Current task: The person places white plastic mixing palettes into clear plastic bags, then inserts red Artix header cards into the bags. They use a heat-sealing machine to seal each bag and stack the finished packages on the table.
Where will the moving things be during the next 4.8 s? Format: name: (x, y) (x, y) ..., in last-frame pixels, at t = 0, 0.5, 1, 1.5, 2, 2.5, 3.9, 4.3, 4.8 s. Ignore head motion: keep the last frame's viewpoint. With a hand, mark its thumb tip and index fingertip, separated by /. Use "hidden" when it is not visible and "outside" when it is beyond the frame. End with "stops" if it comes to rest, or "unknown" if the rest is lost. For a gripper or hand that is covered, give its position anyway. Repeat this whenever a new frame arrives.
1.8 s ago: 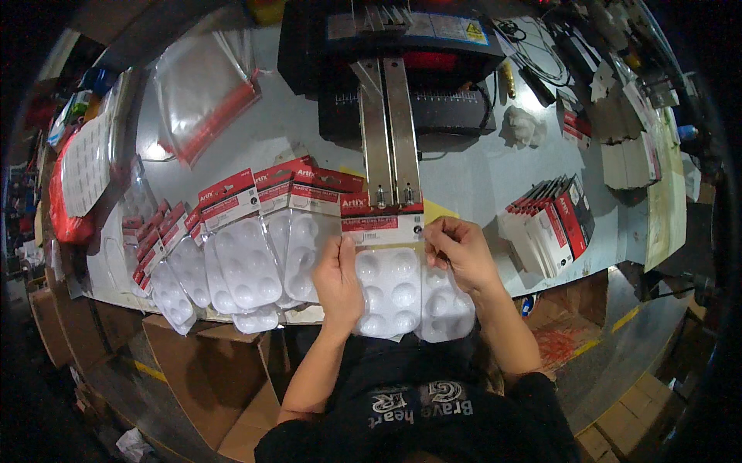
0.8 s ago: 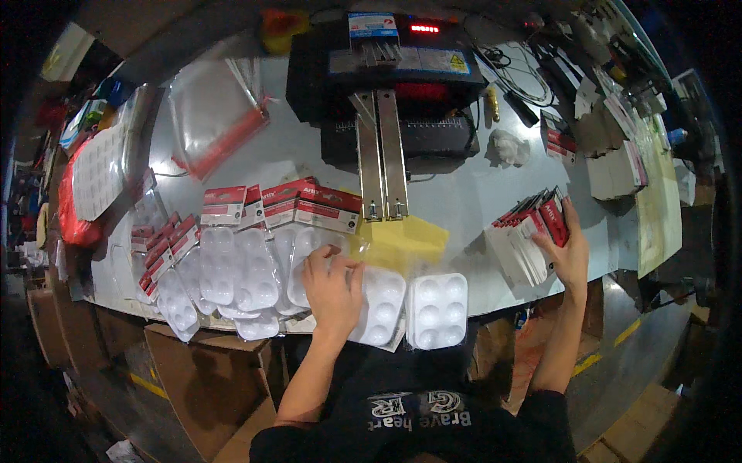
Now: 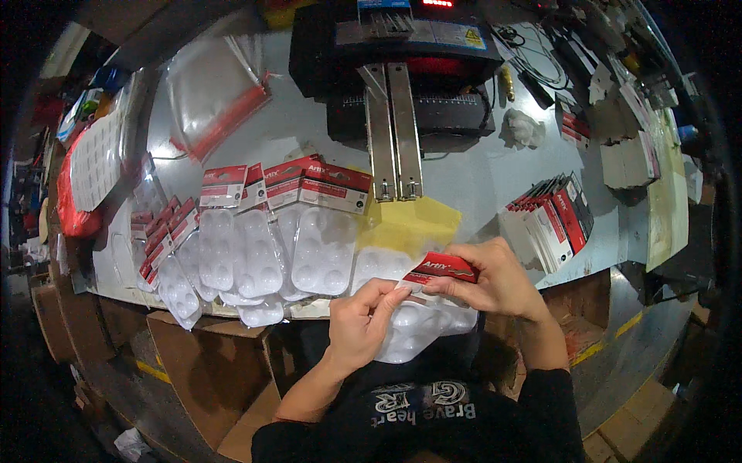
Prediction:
bagged white palette: (408, 329) (394, 309) (390, 259) (259, 268) stops
bagged white palette: (380, 269) (380, 269) (380, 269) (390, 291) (429, 314) (411, 330) (310, 294) (223, 276) (223, 276)
bagged white palette: hidden hidden hidden hidden (380, 265) (380, 265) (380, 265) (388, 289) (413, 323)
red Artix header card: (441, 271) (397, 241) (374, 186) (243, 198) stops
red Artix header card: hidden hidden hidden (565, 210) (542, 238) (444, 273) (301, 227) (207, 211) (207, 211)
red Artix header card: hidden hidden hidden hidden hidden hidden hidden (564, 207) (452, 262)
left hand: (400, 294)/(399, 290) (357, 265)/(362, 272) (352, 214)/(354, 224) (408, 267)/(391, 257) (407, 279)/(404, 276) (407, 294)/(403, 291) (277, 230)/(280, 229) (374, 249)/(358, 243) (400, 292)/(405, 284)
right hand: (430, 294)/(440, 270) (439, 263)/(434, 270) (426, 205)/(421, 212) (547, 228)/(583, 193) (516, 257)/(537, 211) (435, 297)/(436, 273) (549, 204)/(538, 208) (548, 221)/(581, 185) (441, 282)/(453, 247)

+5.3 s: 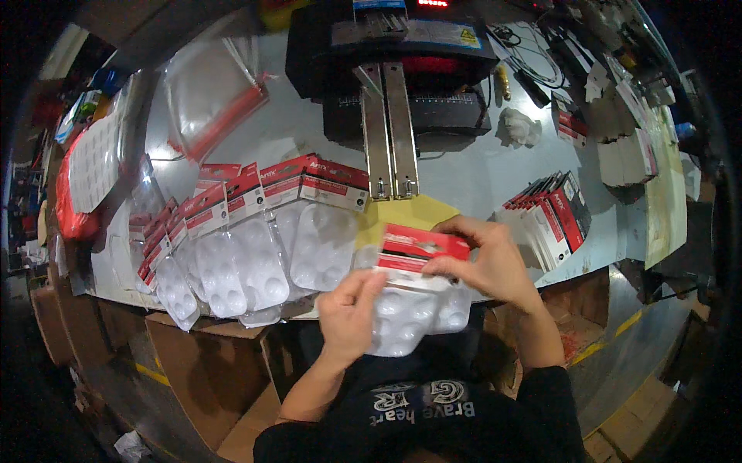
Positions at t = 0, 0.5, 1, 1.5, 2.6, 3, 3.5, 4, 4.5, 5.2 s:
bagged white palette: (401, 321) (388, 289) (384, 259) (374, 279) (186, 279) stops
bagged white palette: (378, 262) (378, 262) (378, 262) hidden (376, 293) (403, 323) (405, 330) (383, 305) (387, 254) (336, 305)
red Artix header card: (421, 257) (381, 223) (364, 186) (377, 213) (191, 219) stops
red Artix header card: hidden hidden hidden hidden (557, 205) (499, 247) (432, 269) (387, 239) (368, 186) (336, 230)
left hand: (379, 276)/(379, 274) (346, 238)/(353, 244) (346, 205)/(356, 215) (337, 219)/(341, 223) (359, 253)/(359, 256) (392, 279)/(403, 276) (398, 290)/(399, 289) (351, 260)/(361, 262) (347, 207)/(352, 218) (300, 250)/(312, 258)
right hand: (433, 262)/(442, 245) (423, 242)/(421, 247) (421, 208)/(416, 211) (467, 206)/(462, 223) (540, 222)/(574, 179) (480, 268)/(497, 227) (420, 291)/(427, 264) (433, 264)/(426, 267) (422, 204)/(415, 212) (543, 218)/(577, 191)

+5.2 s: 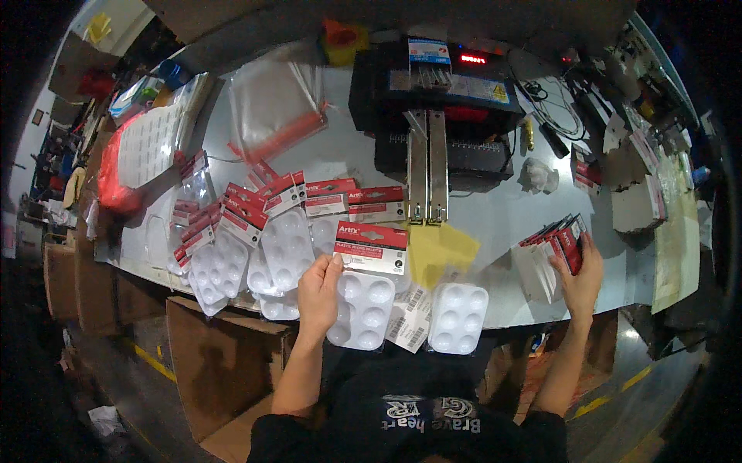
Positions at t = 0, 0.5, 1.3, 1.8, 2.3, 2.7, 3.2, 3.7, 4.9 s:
bagged white palette: (362, 310) (381, 300) (388, 300) (395, 273) (396, 274) (393, 295) (258, 274) stops
red Artix header card: (371, 248) (388, 240) (393, 240) (390, 211) (391, 210) (397, 233) (258, 218) stops
metal stapler magazine rail: hidden hidden hidden hidden hidden hidden (416, 211) (416, 218) (413, 266)
metal stapler magazine rail: hidden hidden hidden hidden hidden hidden (437, 212) (440, 214) (431, 267)
left hand: (338, 258)/(346, 269) (358, 247)/(364, 257) (363, 249)/(372, 259) (369, 226)/(374, 235) (371, 226)/(376, 238) (369, 248)/(370, 256) (339, 245)/(347, 227) (408, 219)/(408, 215) (371, 284)/(369, 279)
right hand: (554, 258)/(586, 234) (553, 255)/(584, 233) (457, 200)/(461, 194) (461, 198)/(461, 190) (461, 197)/(461, 190) (482, 207)/(481, 201) (446, 229)/(455, 207) (445, 223)/(450, 204) (417, 131)/(436, 121)

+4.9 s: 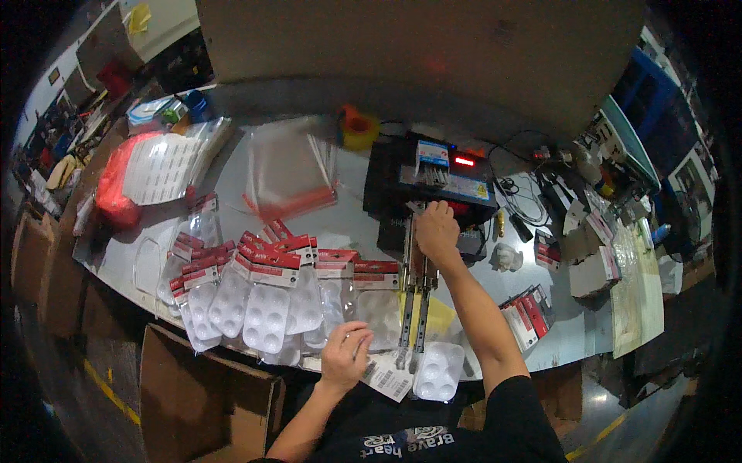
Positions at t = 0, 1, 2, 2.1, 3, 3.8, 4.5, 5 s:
strip of metal staples: (417, 208) (422, 318) hidden hidden hidden hidden hidden hidden
strip of metal staples: hidden hidden (453, 181) (450, 183) (412, 354) (421, 327) hidden hidden
metal stapler magazine rail: (406, 330) (406, 330) (406, 330) (406, 330) (406, 330) (413, 324) (407, 322) (396, 295)
left hand: (369, 337)/(368, 332) (375, 342)/(377, 338) (379, 343)/(380, 338) (380, 344)/(381, 339) (408, 348)/(409, 338) (404, 356)/(399, 341) (402, 349)/(396, 336) (389, 300)/(383, 286)
right hand: (413, 217)/(429, 210) (419, 338)/(422, 321) (454, 183)/(456, 181) (452, 182)/(454, 181) (419, 363)/(421, 348) (433, 339)/(425, 320) (418, 353)/(426, 335) (408, 361)/(417, 350)

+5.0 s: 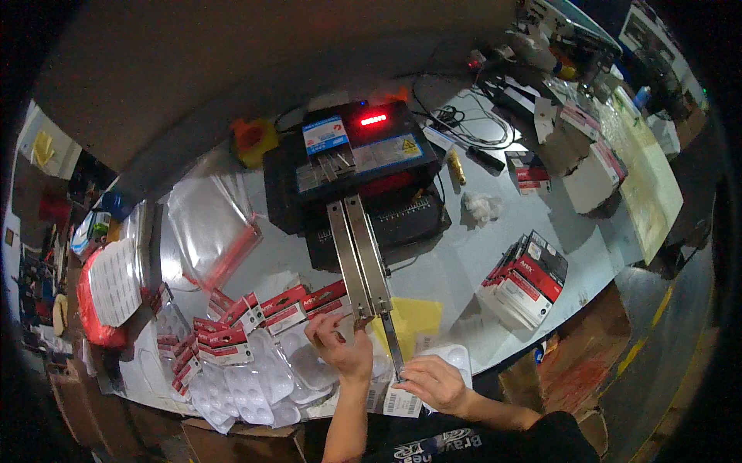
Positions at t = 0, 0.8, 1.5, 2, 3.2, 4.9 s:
packaged white palette with red header: (333, 315) (333, 315) (333, 315) (333, 315) hidden (319, 344)
metal stapler magazine rail: (363, 315) (381, 303) hidden hidden hidden hidden
metal stapler magazine rail: (393, 345) (395, 301) hidden hidden hidden hidden
left hand: (358, 322)/(340, 317) (384, 359)/(377, 357) (357, 328)/(315, 312) (329, 328)/(314, 306) (330, 335)/(316, 321) (279, 347)/(278, 352)
right hand: (404, 382)/(407, 371) (419, 309)/(422, 293) (543, 285)/(557, 236) (548, 300)/(565, 235) (550, 307)/(568, 249) (536, 278)/(544, 239)

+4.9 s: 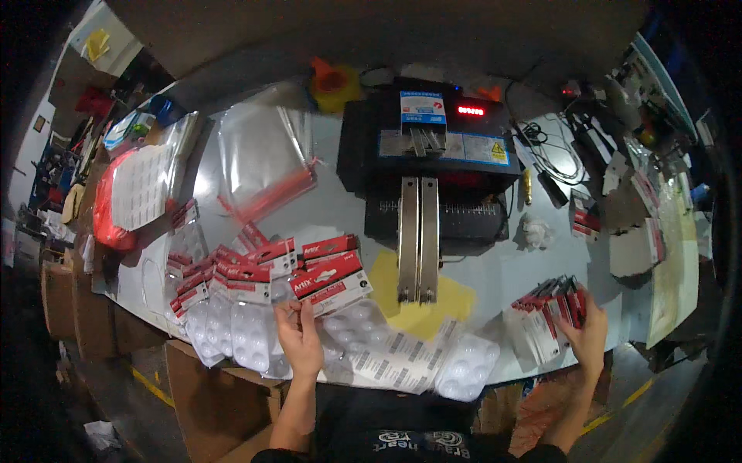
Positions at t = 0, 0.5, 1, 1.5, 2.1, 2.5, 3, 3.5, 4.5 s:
bagged white palette: (466, 367) (466, 367) (454, 361) (426, 370) (405, 397) (406, 398) (396, 392) (397, 386) (405, 342)
red Artix header card: (574, 307) (564, 371) (482, 374) (511, 373) (428, 364) (426, 356) (410, 342) (404, 328) (396, 276)
packaged white palette with red header: (345, 310) (267, 304) (252, 319) stops
left hand: (305, 301)/(301, 306) (215, 282)/(210, 283) (459, 354)/(438, 326) (403, 338)/(399, 337) (397, 369)/(404, 362) (400, 367)/(401, 368) (377, 357)/(381, 358) (369, 340)/(378, 346) (377, 296)/(385, 299)
right hand: (559, 317)/(579, 286) (556, 364)/(568, 346) (488, 363)/(491, 358) (510, 364)/(521, 347) (417, 376)/(426, 343) (425, 354)/(433, 342) (461, 335)/(454, 339) (439, 346)/(436, 354) (442, 302)/(436, 304)

